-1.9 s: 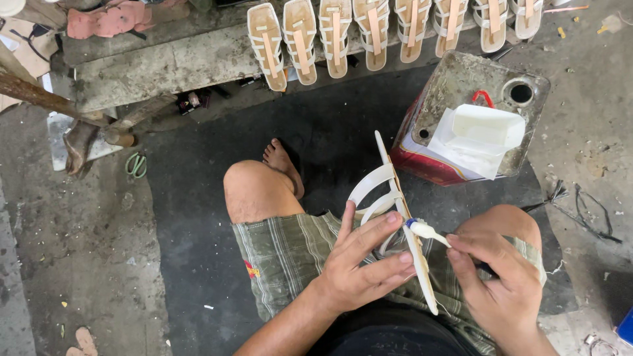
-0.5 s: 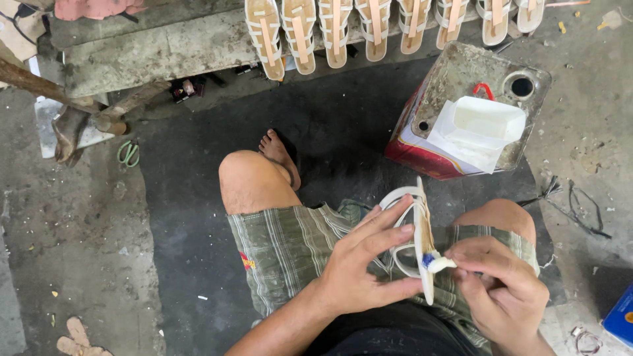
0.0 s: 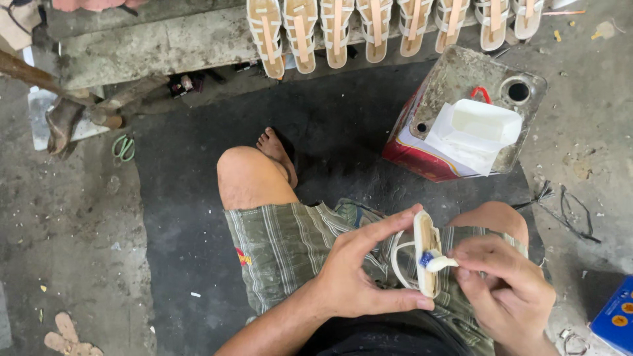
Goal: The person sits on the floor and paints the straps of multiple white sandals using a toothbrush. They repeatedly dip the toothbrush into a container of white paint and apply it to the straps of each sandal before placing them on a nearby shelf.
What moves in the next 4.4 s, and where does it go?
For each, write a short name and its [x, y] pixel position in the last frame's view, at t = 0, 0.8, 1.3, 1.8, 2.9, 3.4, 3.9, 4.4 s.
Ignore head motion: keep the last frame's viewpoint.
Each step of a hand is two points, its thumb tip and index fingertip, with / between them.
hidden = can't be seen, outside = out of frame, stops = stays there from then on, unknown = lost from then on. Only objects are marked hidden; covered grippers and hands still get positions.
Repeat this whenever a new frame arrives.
white strappy sandal with tan underside: [423, 254] [421, 264] [423, 273] [422, 276] [371, 280] [379, 274] [416, 275] [414, 273]
white and blue toothbrush: [450, 262] [460, 242] [482, 260] [480, 266] [494, 143] [515, 160] [451, 242] [462, 248]
left hand: [421, 307]/[406, 220] [408, 264]/[421, 199] [413, 259]/[427, 199] [415, 259]/[429, 202] [348, 217]/[395, 234] [353, 218]/[378, 208] [401, 237]/[407, 200] [402, 237]/[407, 199]
right hand: [460, 266]/[462, 257] [466, 245]/[471, 238] [490, 259]/[496, 249] [498, 265]/[504, 254] [500, 153]/[501, 143] [522, 163]/[518, 154] [460, 252]/[464, 240] [477, 253]/[479, 244]

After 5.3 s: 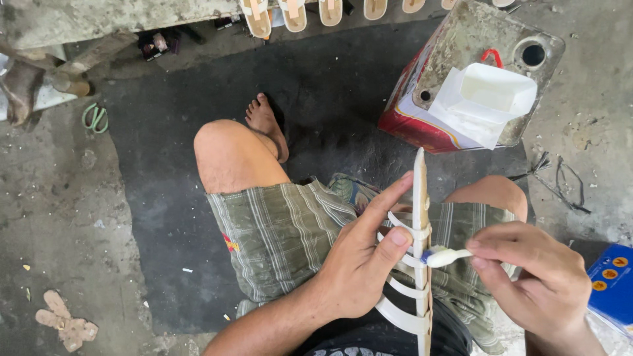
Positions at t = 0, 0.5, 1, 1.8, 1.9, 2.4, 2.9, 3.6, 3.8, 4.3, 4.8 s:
white strappy sandal with tan underside: [418, 255] [423, 256] [421, 258] [420, 260] [419, 257] [386, 247] [375, 260] [403, 241] [413, 244] [413, 239] [402, 221]
white and blue toothbrush: [463, 253] [459, 248] [464, 253] [461, 256] [461, 255] [426, 275] [520, 102] [452, 234] [450, 231] [458, 258] [500, 266]
left hand: [405, 232]/[406, 177] [403, 227]/[408, 178] [401, 219]/[408, 176] [396, 222]/[404, 176] [392, 219]/[400, 175] [346, 193]/[381, 169] [350, 274]/[369, 195] [393, 248]/[373, 164] [405, 256]/[383, 169] [399, 239]/[372, 161] [385, 230]/[354, 147]
right hand: [476, 255]/[483, 245] [473, 248]/[482, 239] [482, 252]/[486, 246] [475, 256]/[481, 248] [476, 256]/[481, 249] [440, 266]/[443, 254] [507, 94]/[505, 91] [467, 236]/[464, 221] [459, 237]/[463, 226] [466, 254]/[470, 244] [462, 275]/[453, 248]

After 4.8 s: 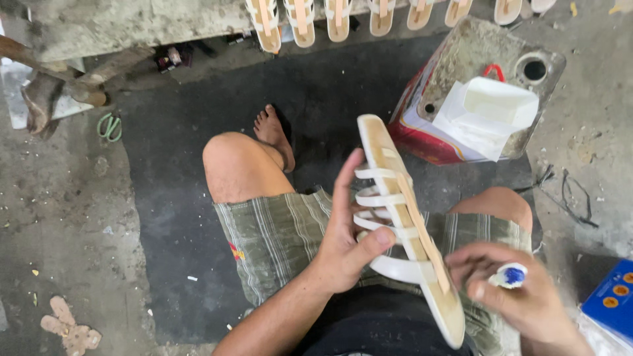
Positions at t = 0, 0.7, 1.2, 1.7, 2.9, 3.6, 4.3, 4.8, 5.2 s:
white strappy sandal with tan underside: [408, 229] [409, 181] [415, 193] [406, 197] [396, 202] [398, 190] [375, 212] [383, 207] [398, 213]
white and blue toothbrush: [506, 277] [474, 236] [450, 252] [453, 253] [452, 279] [457, 248] [504, 108] [503, 184] [438, 236]
left hand: [391, 238]/[361, 157] [385, 241]/[406, 200] [399, 255]/[404, 218] [395, 244]/[404, 204] [384, 229]/[393, 201] [395, 223]/[389, 185] [376, 233]/[358, 191] [378, 230]/[374, 227] [395, 238]/[405, 260]
right hand: [468, 286]/[458, 258] [461, 251]/[472, 227] [463, 251]/[470, 238] [463, 255]/[471, 245] [458, 282]/[468, 265] [431, 217]/[450, 216] [493, 110]/[489, 104] [513, 200]/[510, 184] [446, 250]/[442, 234]

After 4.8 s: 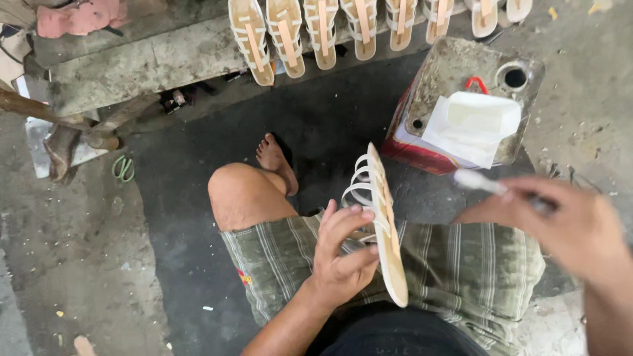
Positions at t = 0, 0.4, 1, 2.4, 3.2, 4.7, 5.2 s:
white strappy sandal with tan underside: [383, 223] [398, 229] [397, 216] [421, 262] [427, 265] [397, 283] [408, 263]
white and blue toothbrush: [502, 189] [441, 248] [455, 278] [458, 212] [470, 241] [496, 120] [473, 242]
left hand: [381, 247]/[375, 245] [398, 253]/[408, 275] [400, 245]/[403, 244] [409, 258]/[412, 191] [414, 245]/[413, 178] [361, 253]/[378, 220] [401, 269]/[372, 185]
right hand: [514, 205]/[510, 189] [451, 261]/[445, 246] [463, 286]/[461, 270] [463, 217]/[468, 205] [478, 240]/[482, 228] [496, 117]/[494, 116] [485, 244]/[479, 229]

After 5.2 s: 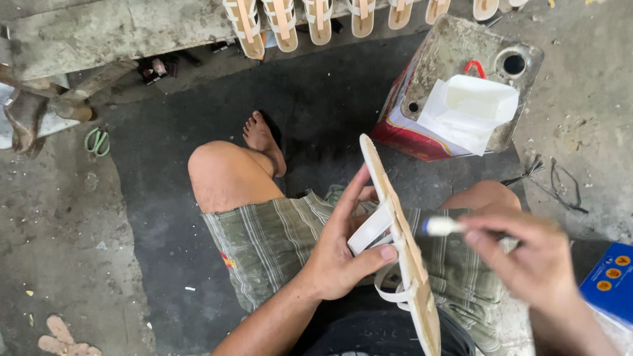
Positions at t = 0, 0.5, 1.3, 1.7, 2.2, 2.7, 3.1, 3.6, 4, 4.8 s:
white strappy sandal with tan underside: [398, 247] [401, 245] [399, 247] [403, 247] [403, 247] [402, 245] [400, 212] [447, 141] [382, 50] outside
white and blue toothbrush: [461, 227] [451, 259] [456, 267] [455, 260] [460, 276] [481, 303] [495, 160] [592, 48] outside hidden
left hand: [391, 252]/[365, 168] [400, 256]/[369, 166] [399, 260]/[364, 171] [404, 262]/[368, 171] [403, 261]/[368, 171] [393, 251]/[358, 166] [410, 257]/[363, 160] [398, 224]/[394, 172] [336, 99]/[293, 25] [238, 14]/[180, 2]
right hand: [472, 230]/[467, 215] [460, 258]/[457, 245] [465, 263]/[466, 252] [464, 262]/[465, 250] [470, 276]/[472, 264] [498, 289]/[488, 274] [488, 196]/[453, 180] [553, 109]/[549, 125] [463, 22]/[474, 14] [453, 105]/[464, 102]

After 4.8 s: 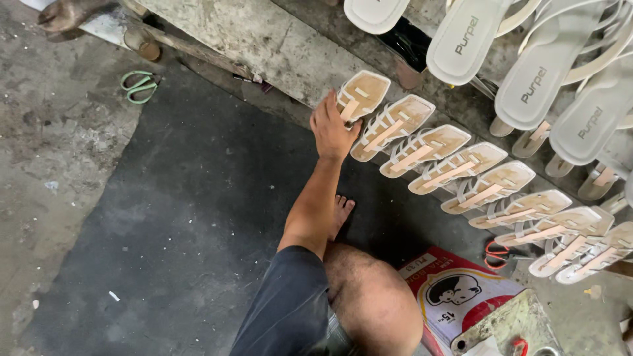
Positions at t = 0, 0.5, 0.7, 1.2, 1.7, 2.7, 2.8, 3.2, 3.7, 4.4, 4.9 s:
white strappy sandal with tan underside: [359, 99] [350, 113] stops
white strappy sandal with tan underside: outside outside outside [429, 124] outside outside outside outside outside outside outside
left hand: [365, 111]/[332, 70] [303, 66]/[241, 38] outside [341, 205]/[347, 196] outside outside outside outside outside outside outside

